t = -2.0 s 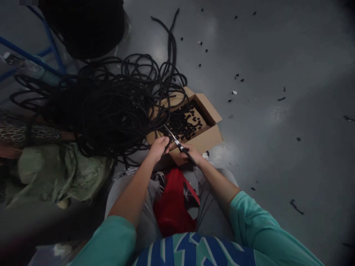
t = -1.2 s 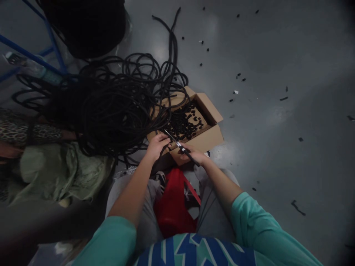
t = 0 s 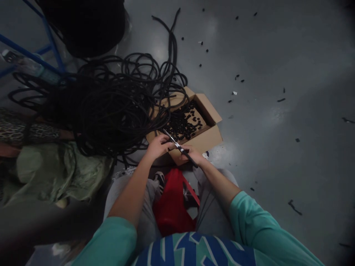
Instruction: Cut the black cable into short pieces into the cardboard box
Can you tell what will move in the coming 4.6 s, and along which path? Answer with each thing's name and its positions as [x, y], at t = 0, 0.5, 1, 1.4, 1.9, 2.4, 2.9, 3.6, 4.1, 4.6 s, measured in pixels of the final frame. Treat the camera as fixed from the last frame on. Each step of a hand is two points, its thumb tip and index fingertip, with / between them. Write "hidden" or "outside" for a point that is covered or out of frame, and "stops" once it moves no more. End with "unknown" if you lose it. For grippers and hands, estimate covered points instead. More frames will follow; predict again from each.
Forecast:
left hand: [172, 144]/[171, 141] [170, 145]/[172, 142] [169, 144]/[171, 142] [166, 141]/[166, 138] [166, 141]/[167, 138] [166, 141]/[166, 138] [167, 144]/[168, 142] [170, 145]/[172, 142] [170, 143]/[172, 141] [169, 142]/[171, 144]

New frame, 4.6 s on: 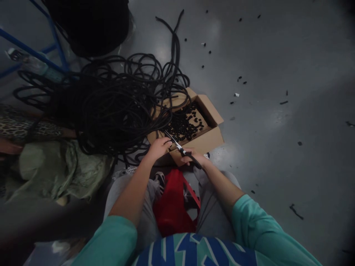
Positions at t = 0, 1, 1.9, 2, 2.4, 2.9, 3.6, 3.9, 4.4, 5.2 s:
left hand: [171, 142]/[172, 145] [173, 137]/[171, 143] [170, 140]/[168, 137] [171, 140]/[168, 137] [175, 144]/[172, 142] [173, 143]/[172, 142] [173, 143]/[174, 142] [172, 137]/[171, 143] [173, 138]/[171, 144] [172, 140]/[169, 138]
right hand: [181, 160]/[176, 154] [181, 160]/[176, 150] [184, 159]/[178, 146] [184, 160]/[177, 147] [183, 161]/[176, 149] [184, 159]/[178, 153] [181, 160]/[177, 151] [183, 159]/[178, 153] [181, 161]/[177, 151] [183, 160]/[177, 147]

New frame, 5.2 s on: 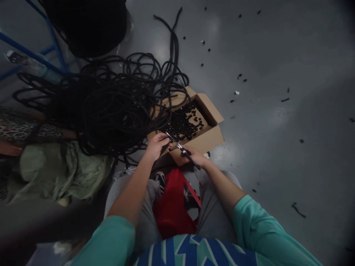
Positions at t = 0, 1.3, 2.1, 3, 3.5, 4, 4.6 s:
left hand: [171, 140]/[168, 138] [175, 144]/[171, 141] [173, 143]/[170, 141] [175, 144]/[173, 145] [173, 143]/[171, 143] [173, 141]/[172, 145] [172, 142]/[173, 139]

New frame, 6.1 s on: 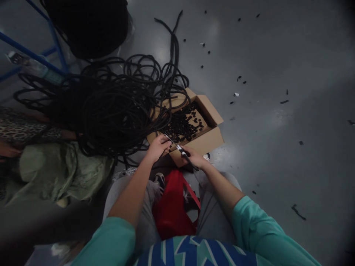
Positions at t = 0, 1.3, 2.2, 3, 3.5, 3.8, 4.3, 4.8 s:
black-handled scissors: [180, 149] [179, 150] [179, 148] [179, 149] [179, 148] [180, 148] [179, 148] [187, 140]
black cable strand: [165, 142] [163, 142] [166, 143] [165, 149] stops

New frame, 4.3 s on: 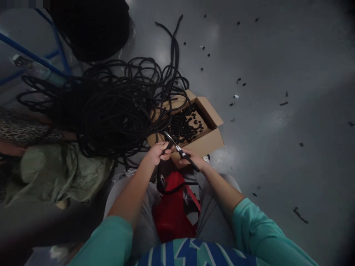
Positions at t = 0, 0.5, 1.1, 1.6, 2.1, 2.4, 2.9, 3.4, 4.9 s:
black-handled scissors: [179, 149] [187, 142] [183, 142] [181, 144] [169, 138] [165, 139] [165, 145] stops
black cable strand: [165, 151] [166, 150] [162, 146] [150, 141] [141, 133] [139, 135] [144, 137] [149, 140] [152, 139]
left hand: [172, 142]/[173, 148] [169, 141]/[170, 139] [166, 140]/[165, 134] [152, 133]/[156, 132] [141, 133]/[144, 126] [143, 134]/[143, 129] [149, 136]/[148, 133] [154, 140]/[154, 138] [156, 139]/[158, 137]
right hand: [180, 163]/[175, 153] [185, 153]/[182, 145] [180, 152]/[178, 145] [178, 155]/[175, 145] [166, 148]/[164, 137] [159, 148]/[159, 139] [164, 157]/[161, 142] [166, 157]/[162, 144] [167, 157]/[164, 149]

